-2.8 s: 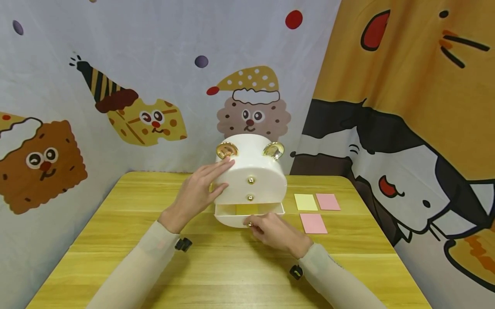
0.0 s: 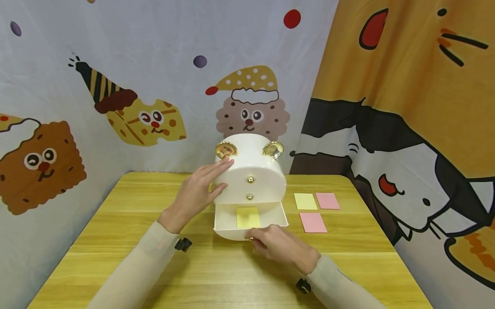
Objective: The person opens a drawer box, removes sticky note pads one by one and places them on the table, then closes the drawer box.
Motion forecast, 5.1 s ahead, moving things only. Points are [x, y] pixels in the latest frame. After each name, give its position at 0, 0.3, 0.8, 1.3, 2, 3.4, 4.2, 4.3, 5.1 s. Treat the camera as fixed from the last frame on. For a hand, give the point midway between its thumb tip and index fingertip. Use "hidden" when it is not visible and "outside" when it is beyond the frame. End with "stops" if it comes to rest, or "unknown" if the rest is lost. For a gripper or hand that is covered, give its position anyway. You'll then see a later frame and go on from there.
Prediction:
right hand: [251, 243] [251, 244] [252, 248] [252, 250] [252, 254] [252, 257] [251, 256] [252, 255] [251, 244]

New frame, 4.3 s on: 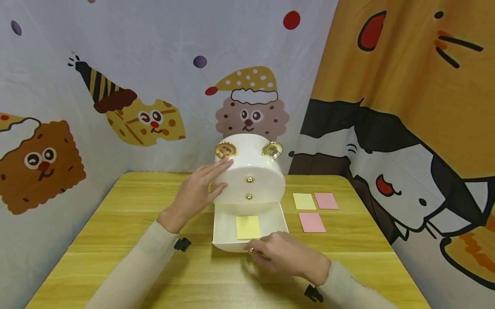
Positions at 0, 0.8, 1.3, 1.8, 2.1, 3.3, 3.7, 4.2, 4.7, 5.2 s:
right hand: [251, 254] [250, 243] [250, 234] [247, 229] [245, 227] [241, 228] [241, 227] [239, 229] [238, 232] [239, 234]

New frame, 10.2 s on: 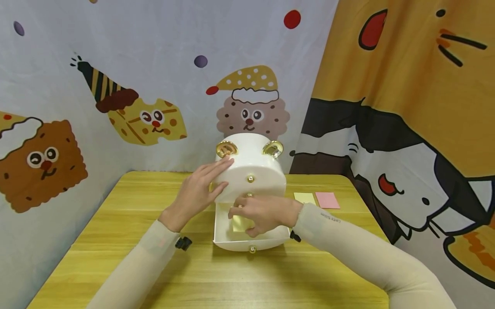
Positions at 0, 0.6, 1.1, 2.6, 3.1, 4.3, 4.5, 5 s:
yellow sticky note pad: [244, 221] [246, 222] [250, 222] [280, 216] [289, 215] [303, 220] [305, 224] [309, 234]
right hand: [240, 227] [241, 228] [245, 227] [275, 221] [284, 219] [299, 224] [300, 228] [305, 238]

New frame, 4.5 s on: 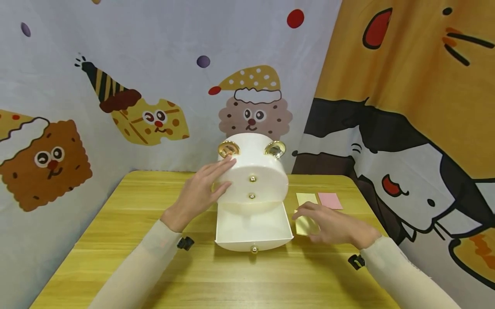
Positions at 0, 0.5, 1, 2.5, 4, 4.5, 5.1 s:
yellow sticky note pad: [308, 225] [312, 235] [320, 243] [322, 247] stops
right hand: [303, 229] [308, 239] [316, 249] [318, 254] [314, 247] [307, 244] [301, 246]

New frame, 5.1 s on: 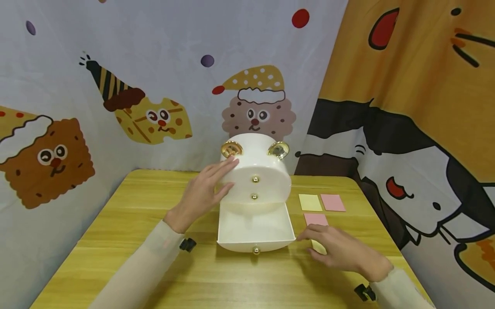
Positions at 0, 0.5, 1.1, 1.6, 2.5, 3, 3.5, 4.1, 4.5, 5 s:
right hand: [304, 248] [298, 252] [285, 253] [272, 256] [263, 257] [260, 256] [258, 256] [257, 255] [256, 255] [257, 250]

